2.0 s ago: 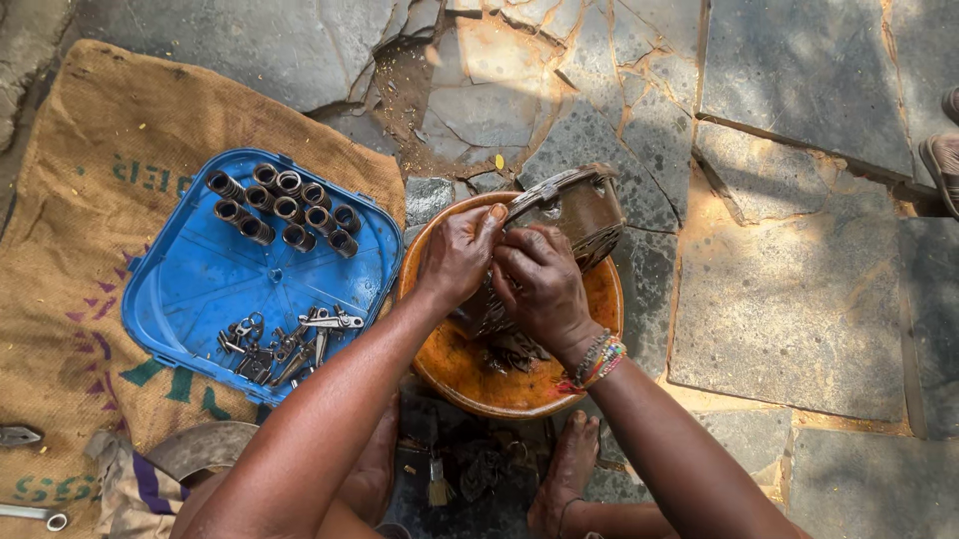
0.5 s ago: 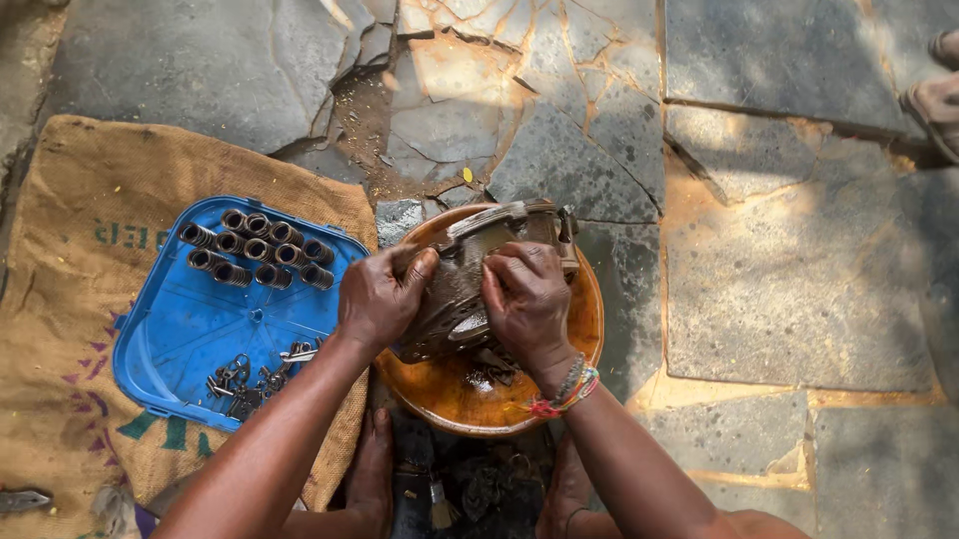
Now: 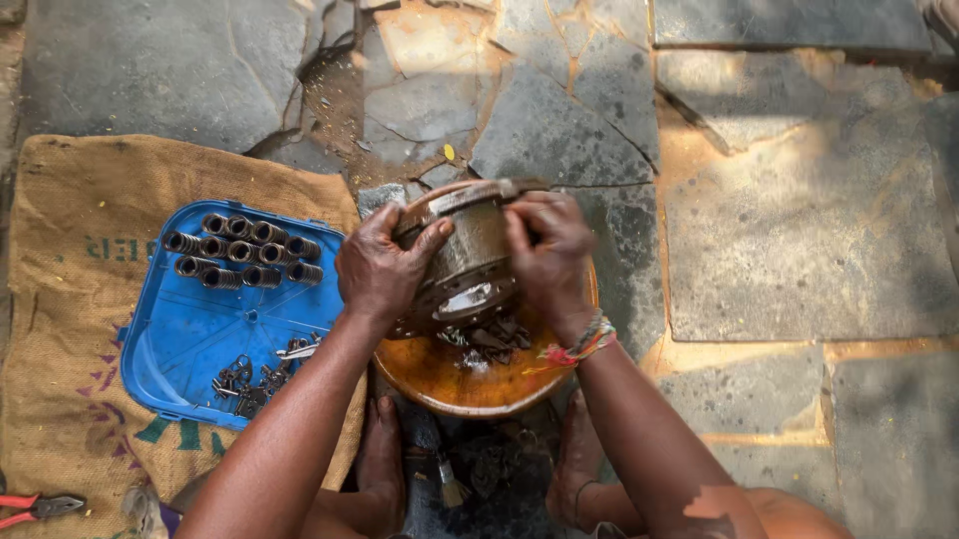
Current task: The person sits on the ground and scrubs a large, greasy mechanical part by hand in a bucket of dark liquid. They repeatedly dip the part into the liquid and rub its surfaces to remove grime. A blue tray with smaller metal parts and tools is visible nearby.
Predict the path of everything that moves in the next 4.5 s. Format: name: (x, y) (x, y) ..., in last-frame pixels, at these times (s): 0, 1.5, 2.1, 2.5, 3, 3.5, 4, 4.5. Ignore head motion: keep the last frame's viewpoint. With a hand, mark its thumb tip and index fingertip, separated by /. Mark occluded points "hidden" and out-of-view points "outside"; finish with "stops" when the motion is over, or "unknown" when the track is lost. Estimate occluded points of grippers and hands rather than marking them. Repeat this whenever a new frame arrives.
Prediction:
large greasy round metal housing: (468, 255) (461, 273) (464, 248) (462, 257) (469, 262) (466, 262) (457, 272) (436, 278)
left hand: (454, 230)/(418, 233) (446, 241)/(444, 209) (435, 206)/(442, 211) (445, 214)/(448, 232) (437, 202)/(448, 210) (438, 213)/(449, 225) (450, 218)/(463, 212) (452, 224)/(457, 214)
right hand: (520, 215)/(519, 210) (428, 308)/(427, 296) (513, 218)/(512, 214) (509, 219)/(509, 220) (453, 279)/(458, 274) (407, 301)/(410, 298) (478, 237)/(478, 237) (460, 256)/(465, 192)

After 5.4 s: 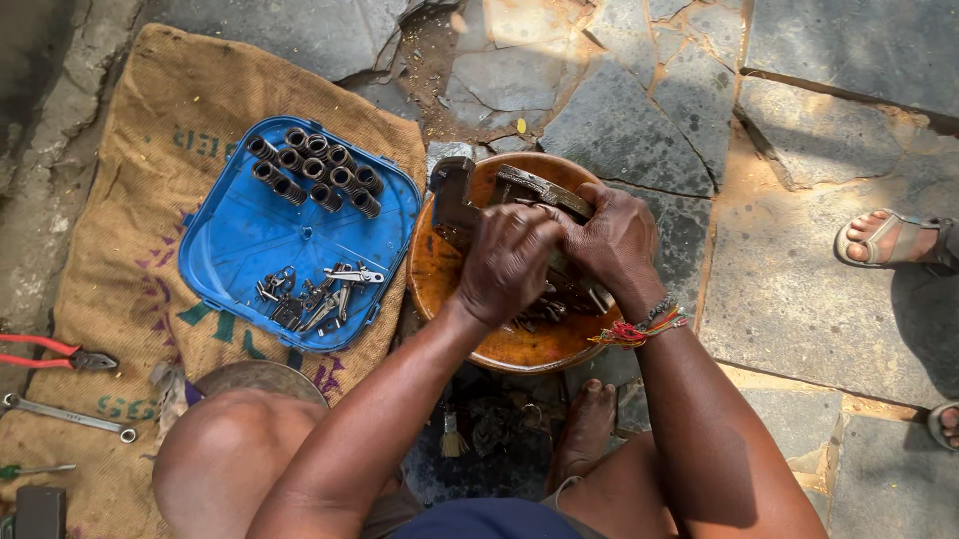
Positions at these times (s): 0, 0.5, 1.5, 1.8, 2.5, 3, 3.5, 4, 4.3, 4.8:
large greasy round metal housing: (524, 232) (540, 229) (555, 230) (549, 230) (554, 222) (554, 213) (545, 225) (538, 227) (540, 224) (550, 227)
left hand: (550, 243)/(559, 223) (538, 213)/(523, 175) (536, 176)/(544, 165) (585, 205)/(587, 185) (567, 194)/(588, 183) (581, 224)/(593, 206) (581, 197)/(586, 185) (560, 155)/(555, 152) (558, 157)/(553, 152) (586, 137)/(577, 134)
right hand: (548, 207)/(571, 195) (559, 202)/(577, 197) (613, 184)/(620, 194) (616, 188)/(623, 196) (623, 183)/(626, 190) (640, 178)/(630, 209) (621, 181)/(617, 229) (608, 173)/(602, 198) (592, 179)/(585, 164) (592, 192)/(583, 190)

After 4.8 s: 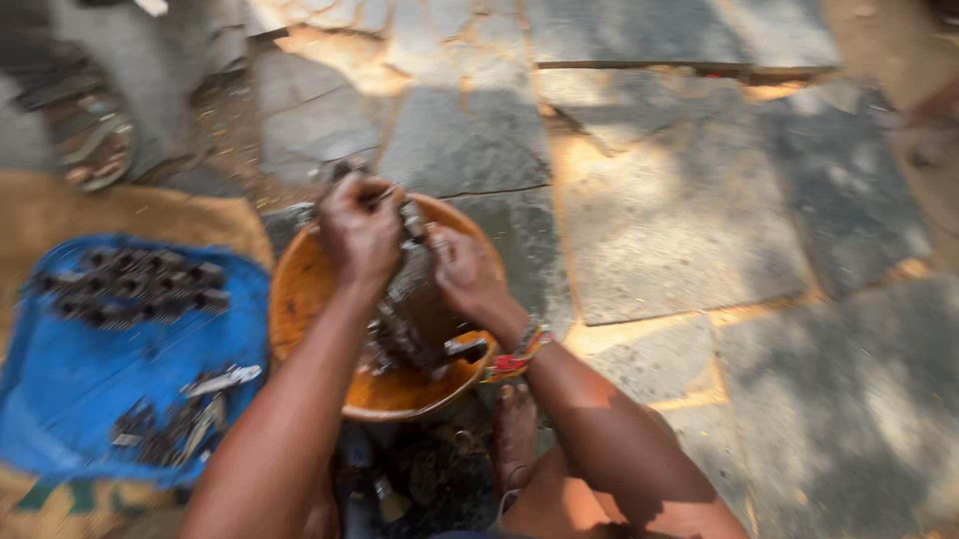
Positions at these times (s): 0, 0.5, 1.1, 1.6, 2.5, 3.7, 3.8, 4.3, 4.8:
large greasy round metal housing: (408, 277) (395, 292) (394, 286) (401, 295) (393, 293) (392, 284) (394, 294) (385, 276) (388, 260)
left hand: (403, 187)/(393, 186) (400, 217)/(389, 218) (416, 209)/(408, 217) (421, 209)/(409, 215) (399, 193)/(390, 208) (406, 255)/(395, 268) (377, 226)/(366, 242) (382, 232)/(368, 238) (435, 280)/(422, 282)
right hand: (431, 233)/(425, 230) (426, 245)/(425, 267) (436, 239)/(427, 226) (447, 243)/(446, 263) (438, 247)/(427, 230) (440, 245)/(432, 263) (435, 247)/(424, 248) stops

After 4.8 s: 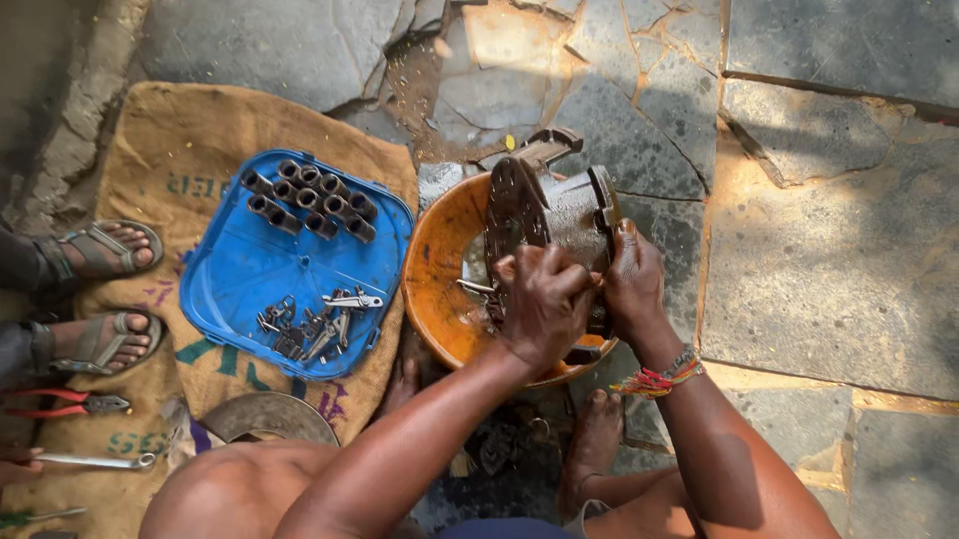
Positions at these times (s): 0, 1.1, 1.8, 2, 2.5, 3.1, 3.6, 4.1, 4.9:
large greasy round metal housing: (551, 237) (556, 236) (556, 253) (553, 251) (551, 253) (544, 264) (539, 271) (539, 267) (544, 249)
left hand: (594, 267)/(579, 266) (616, 274)/(595, 274) (583, 205)/(566, 206) (588, 236)/(571, 238) (589, 250)/(578, 249) (566, 228)/(536, 225) (559, 259)/(560, 228) (552, 235)/(559, 231) (567, 317)/(584, 302)
right hand: (621, 225)/(596, 237) (653, 222)/(607, 223) (634, 231)/(599, 250) (620, 238)/(602, 260) (618, 233)/(604, 258) (597, 233)/(580, 256) (593, 230)/(581, 244) (591, 231)/(585, 240) (605, 235)/(577, 233)

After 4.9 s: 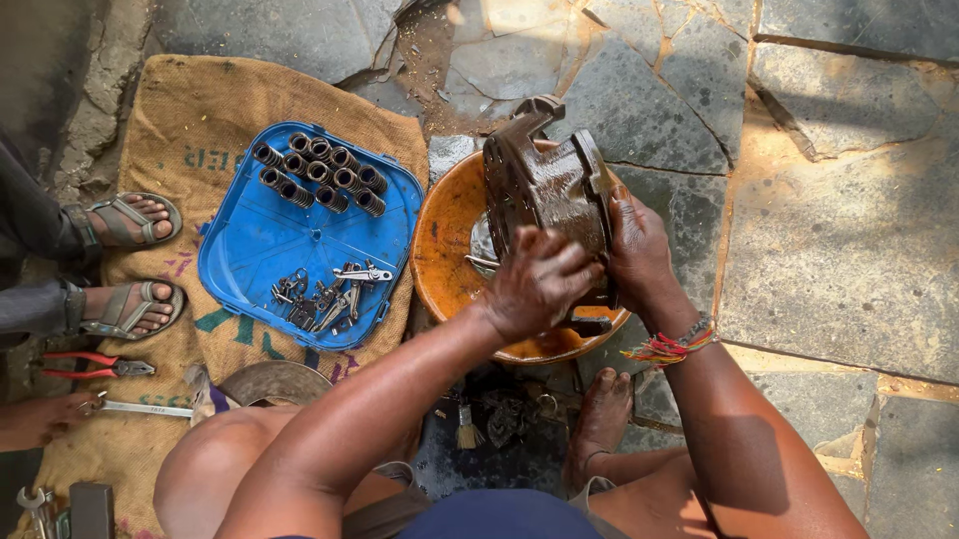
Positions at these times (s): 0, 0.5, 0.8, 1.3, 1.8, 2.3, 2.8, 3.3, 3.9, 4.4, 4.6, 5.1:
large greasy round metal housing: (550, 213) (541, 224) (544, 217) (545, 233) (551, 226) (564, 222) (538, 226) (531, 204) (531, 197) (520, 182) (523, 193) (533, 200)
left hand: (573, 282)/(590, 267) (512, 169)/(517, 170) (549, 229)/(557, 214) (582, 218)/(526, 152) (576, 227)/(509, 165) (515, 214)/(502, 192) (550, 196)/(519, 174) (525, 172)/(504, 165) (509, 157)/(495, 170) (511, 163)/(499, 134) (512, 164)/(507, 139) (511, 157)/(513, 170)
right hand: (613, 196)/(585, 195) (600, 193)/(588, 177) (612, 188)/(588, 197) (608, 205)/(587, 224) (605, 211)/(598, 220) (639, 193)/(622, 205) (592, 189)/(609, 190) (585, 199)/(572, 198) (602, 274)/(605, 275) (589, 260)/(597, 265) (632, 177)/(632, 170) (605, 132)/(602, 136)

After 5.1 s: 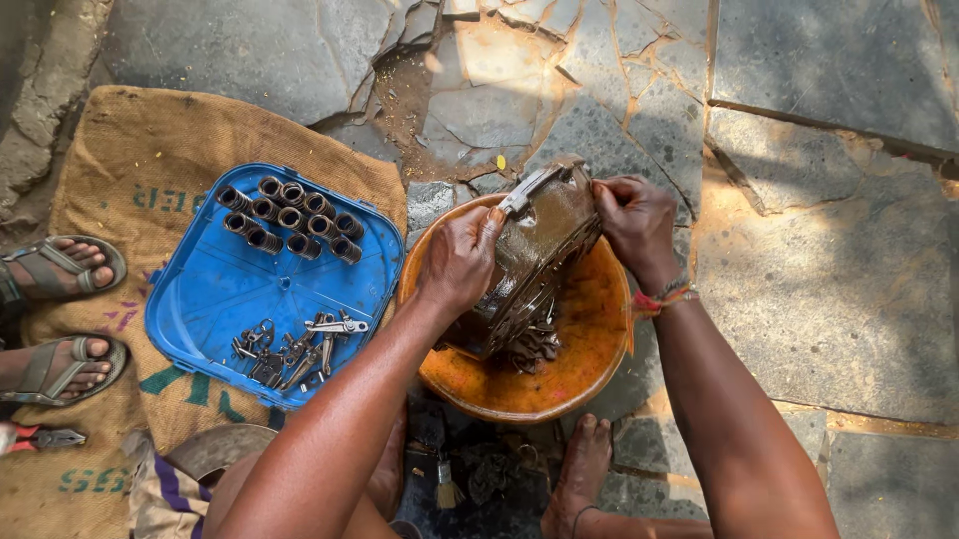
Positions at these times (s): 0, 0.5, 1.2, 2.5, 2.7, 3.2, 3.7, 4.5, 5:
large greasy round metal housing: (521, 255) (514, 260) (516, 262) (536, 265) (535, 279) (540, 275) (552, 274) (554, 271) (543, 273)
left hand: (501, 213)/(500, 223) (505, 212)/(500, 223) (513, 211)/(504, 228) (537, 245)/(522, 240) (536, 252)/(524, 240) (533, 255)/(523, 244) (537, 260)/(529, 247) (559, 263)/(538, 253) (556, 247)/(536, 238)
right hand: (587, 189)/(583, 192) (548, 217)/(547, 207) (558, 210)/(556, 201) (604, 202)/(593, 185) (596, 215)/(578, 197) (602, 198)/(593, 193) (641, 204)/(624, 190) (632, 215)/(618, 197) (580, 226)/(583, 211)

